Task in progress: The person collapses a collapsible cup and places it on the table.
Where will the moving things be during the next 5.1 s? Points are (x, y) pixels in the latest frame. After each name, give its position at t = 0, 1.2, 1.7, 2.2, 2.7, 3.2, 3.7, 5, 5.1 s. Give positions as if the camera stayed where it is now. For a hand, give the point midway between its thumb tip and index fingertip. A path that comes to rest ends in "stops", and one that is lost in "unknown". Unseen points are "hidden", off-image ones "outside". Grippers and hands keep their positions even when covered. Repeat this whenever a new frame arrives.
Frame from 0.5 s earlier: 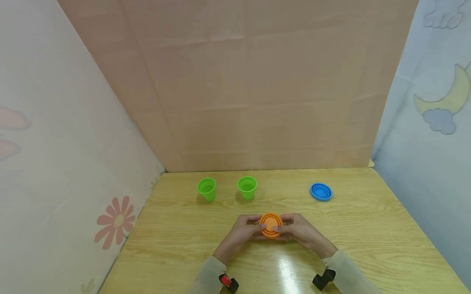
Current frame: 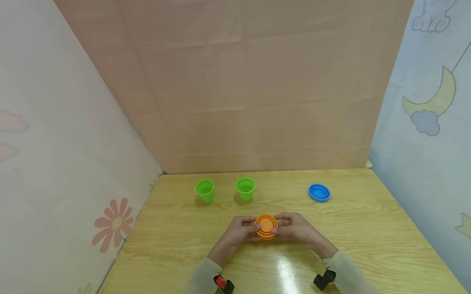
orange collapsible cup: (266, 227) (270, 224) (271, 221) (271, 224) (272, 227) (272, 226) (274, 225) (283, 206) (284, 205)
left hand: (266, 226) (269, 225) (268, 223) (270, 227) (270, 227) (269, 227) (271, 225) (279, 205) (280, 204)
right hand: (276, 227) (277, 226) (280, 225) (280, 228) (283, 225) (284, 225) (286, 226) (297, 207) (297, 206)

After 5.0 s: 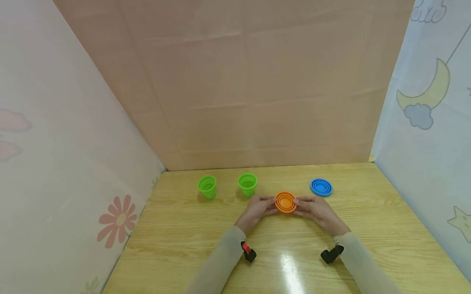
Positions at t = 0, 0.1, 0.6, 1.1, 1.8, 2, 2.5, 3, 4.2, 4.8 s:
orange collapsible cup: (286, 202) (286, 200) (285, 193) (282, 190) stops
left hand: (281, 201) (282, 199) (281, 193) (279, 190) (279, 190) (278, 191) (274, 202) (254, 205) (246, 186) (248, 186)
right hand: (299, 203) (299, 201) (298, 192) (295, 189) (295, 189) (295, 190) (295, 186) (277, 187) (255, 185) (256, 184)

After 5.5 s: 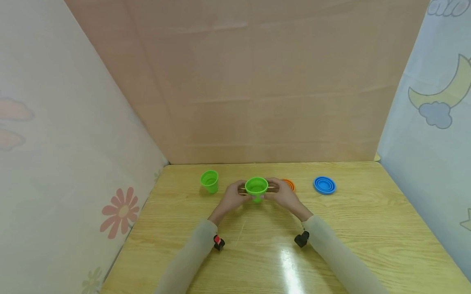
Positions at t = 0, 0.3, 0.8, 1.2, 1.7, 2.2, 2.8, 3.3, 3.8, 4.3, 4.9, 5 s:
green collapsible cup: (257, 189) (262, 194) (267, 199) (268, 204) (268, 208) stops
left hand: (257, 192) (262, 198) (269, 204) (270, 205) (270, 208) (268, 209) (264, 206) (268, 204) (268, 205) stops
right hand: (265, 189) (270, 195) (277, 201) (279, 200) (280, 199) (280, 202) (283, 204) (282, 206) stops

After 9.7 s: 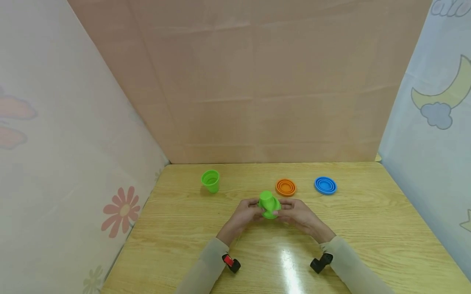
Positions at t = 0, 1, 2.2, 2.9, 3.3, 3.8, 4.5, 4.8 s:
green collapsible cup: (269, 205) (273, 204) (274, 206) (271, 209) (270, 209) (271, 209) (273, 213) (273, 214)

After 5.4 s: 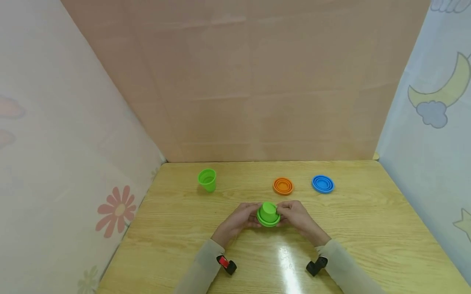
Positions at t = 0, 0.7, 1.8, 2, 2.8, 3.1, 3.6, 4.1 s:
left hand: (269, 210) (269, 211) (261, 206) (262, 206) (262, 212) stops
right hand: (278, 212) (277, 213) (270, 212) (270, 213) (270, 213) stops

